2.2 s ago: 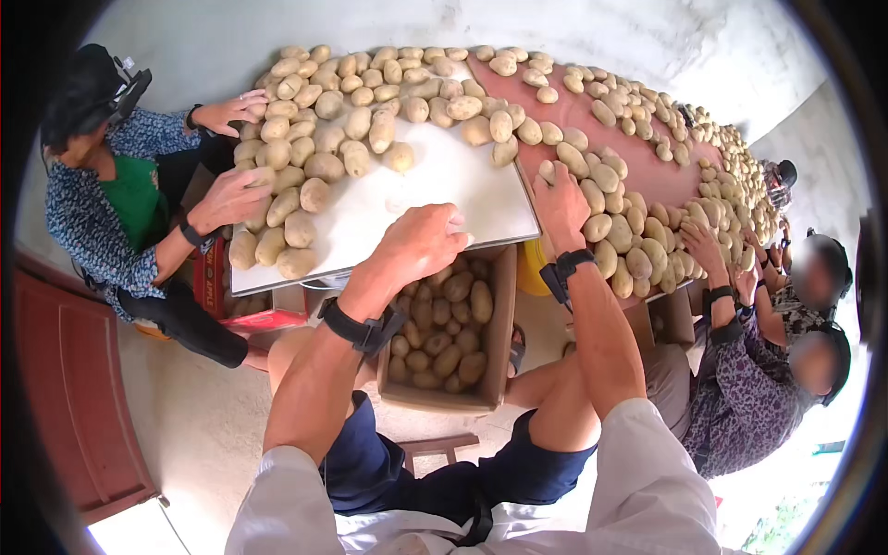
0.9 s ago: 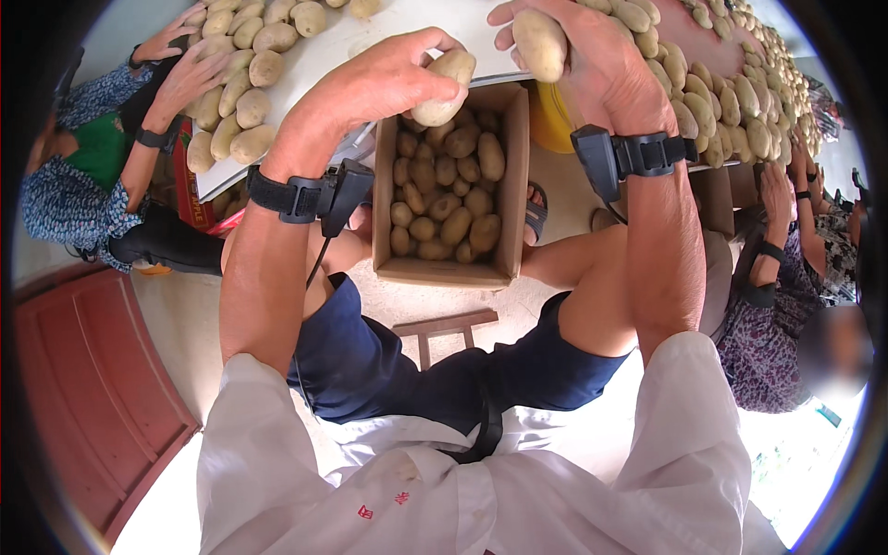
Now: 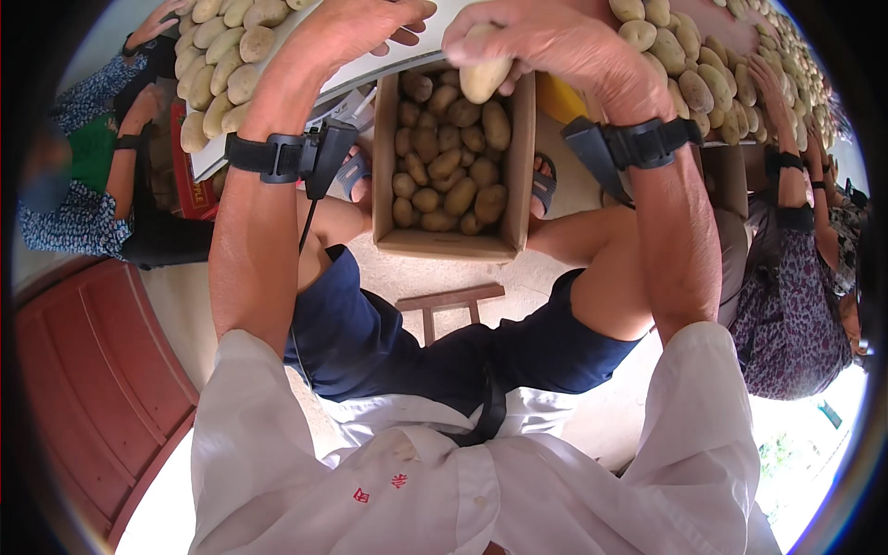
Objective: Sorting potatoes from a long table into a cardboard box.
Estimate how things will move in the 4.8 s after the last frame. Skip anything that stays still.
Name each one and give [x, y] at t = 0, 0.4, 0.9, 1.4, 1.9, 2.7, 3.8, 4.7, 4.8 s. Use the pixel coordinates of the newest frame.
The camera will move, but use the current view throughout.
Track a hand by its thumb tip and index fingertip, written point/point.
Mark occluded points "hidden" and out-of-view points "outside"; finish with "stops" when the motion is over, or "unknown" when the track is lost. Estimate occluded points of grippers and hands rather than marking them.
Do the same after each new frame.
small oval potato: outside outside outside hidden hidden outside [455, 95] hidden hidden
left hand: [424, 6]/[414, 19] [417, 3]/[410, 11] [433, 8]/[430, 14] [426, 9]/[423, 15] [423, 7]/[420, 11] outside/[398, 5] [448, 91]/[447, 68] [419, 10]/[412, 19] [417, 15]/[412, 22]
right hand: [460, 51]/[453, 58] [434, 117]/[434, 95] outside outside outside [460, 5]/outside outside [486, 96]/[471, 86] [485, 90]/[471, 81]

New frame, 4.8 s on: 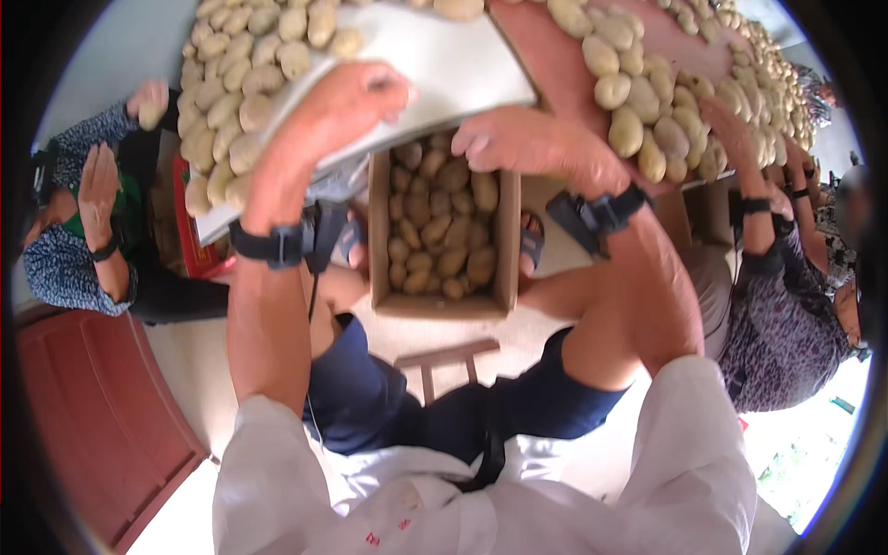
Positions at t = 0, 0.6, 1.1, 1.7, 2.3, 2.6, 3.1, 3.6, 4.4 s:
large round potato: [459, 6] [459, 6] hidden hidden [485, 93] [495, 108] [509, 107] [557, 91] [566, 104]
rough oval potato: outside outside outside [412, 53] [415, 27] [425, 29] [424, 54] [439, 126] [431, 254]
left hand: [411, 94]/[406, 98] [422, 104]/[416, 104] [427, 110]/[416, 107] [406, 105]/[395, 101] [425, 73]/[414, 40] [445, 67]/[445, 25] [450, 64]/[446, 37] [450, 137]/[449, 107] [415, 199]/[408, 189]
right hand: [477, 168]/[463, 154] [482, 29]/[488, 10] [440, 12]/outside [430, 75]/[439, 51] [461, 26]/[431, 58] [482, 24]/[438, 60] [493, 36]/[463, 71] [529, 82]/[533, 31] [557, 56]/[533, 36]

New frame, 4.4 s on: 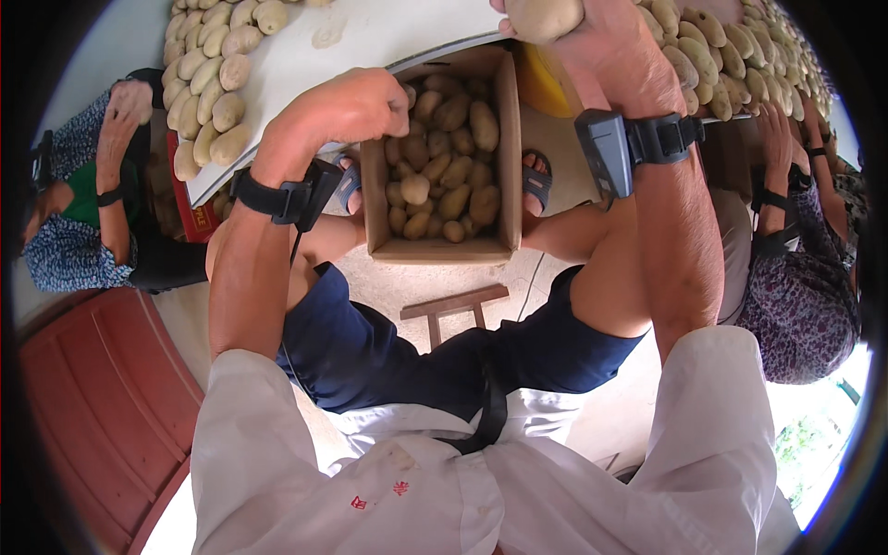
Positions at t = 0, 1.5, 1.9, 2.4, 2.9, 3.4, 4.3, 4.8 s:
left hand: [393, 132]/[388, 124] [358, 41]/[372, 41] [354, 53]/[366, 49] [372, 42]/[384, 41] [366, 46]/[380, 42] [387, 49]/[397, 46] [411, 45]/[417, 42] [390, 37]/[389, 41]
right hand: outside [442, 210]/[420, 195] [433, 187]/[423, 169] [473, 37]/[471, 10] outside outside outside outside

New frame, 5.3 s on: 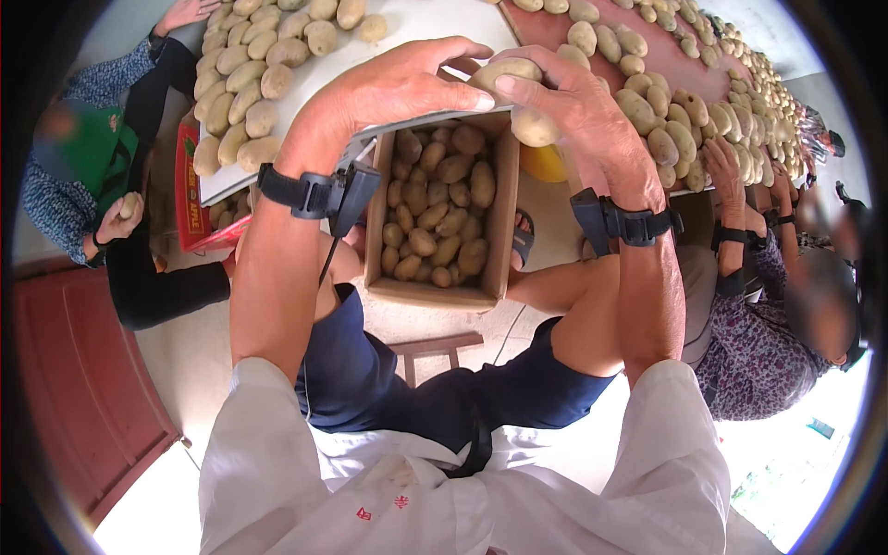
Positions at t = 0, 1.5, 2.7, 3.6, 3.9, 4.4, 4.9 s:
long pale potato: hidden [574, 65] [470, 86] [432, 174] hidden hidden hidden
plump pale potato: hidden hidden [539, 134] [544, 133] [502, 183] hidden hidden
left hand: [477, 93]/[482, 60] [446, 87]/[446, 77] [481, 100]/[482, 77] [427, 132]/[426, 119] [432, 100]/[422, 94] [421, 98]/[412, 92] [433, 107]/[420, 94]
right hand: [507, 78]/[500, 67] [568, 69]/[587, 53] [491, 63]/[479, 103] [498, 78]/[497, 109] [448, 154]/[449, 166] [470, 128]/[473, 132] [510, 85]/[511, 75]

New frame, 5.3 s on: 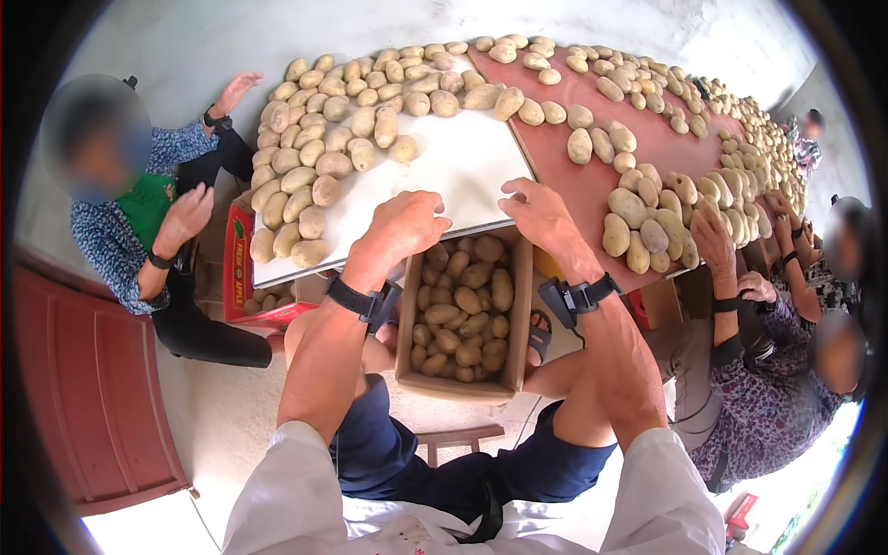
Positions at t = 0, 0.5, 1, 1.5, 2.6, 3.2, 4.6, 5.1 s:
large oblong potato: [508, 104] [508, 104] [508, 104] [510, 108] [487, 183] [485, 174] [514, 179] [468, 268]
small yellow potato: [552, 112] [552, 112] hidden hidden hidden [487, 211] hidden hidden
left hand: [443, 224]/[433, 212] [453, 223]/[442, 211] [455, 232]/[446, 217] [462, 240]/[454, 228] [429, 211]/[420, 196] [469, 223]/[456, 205] [441, 224]/[434, 208] [434, 195]/[423, 187]
right hand: [506, 204]/[509, 192] [518, 173]/[525, 158] [509, 107]/[530, 92] [506, 121]/[523, 107] [484, 203]/[495, 164] [470, 190]/[495, 162] [513, 158]/[518, 154] [469, 267]/[461, 253]

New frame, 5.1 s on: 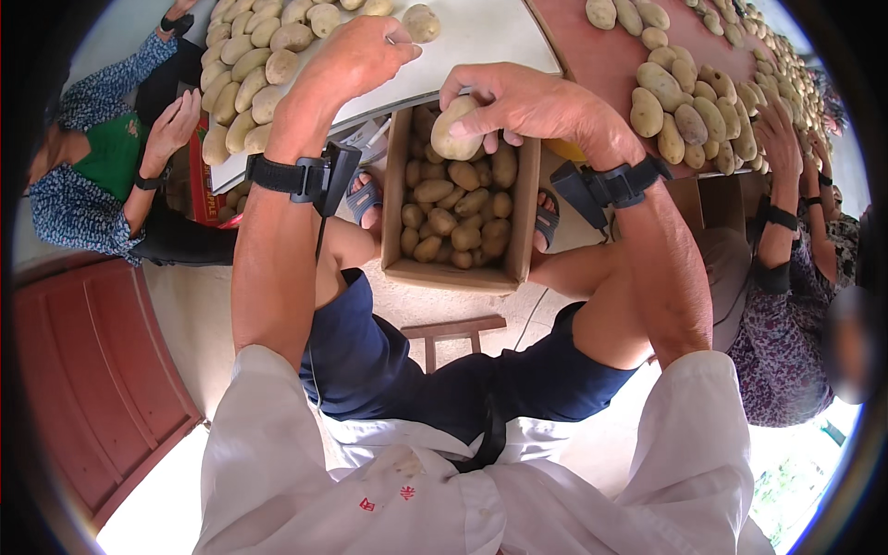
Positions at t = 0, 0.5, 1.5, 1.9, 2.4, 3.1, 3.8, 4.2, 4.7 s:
large oblong potato: [458, 128] [459, 184] hidden hidden hidden hidden hidden hidden hidden
small roundish potato: [420, 22] [420, 22] [419, 22] [409, 72] hidden hidden hidden hidden hidden
left hand: [413, 50]/[401, 45] [395, 50]/[380, 51] [320, 19]/[324, 17] [330, 16]/[332, 15] [333, 12]/[339, 13] [370, 27]/[369, 28] [418, 51]/[413, 44] [410, 40]/[407, 32] [380, 16]/[371, 11]
right hand: [461, 130]/[451, 115] [460, 186]/[460, 179] [414, 39]/[425, 16] [418, 71]/[425, 71] [479, 129]/[491, 126] [524, 31]/[529, 22] outside outside outside

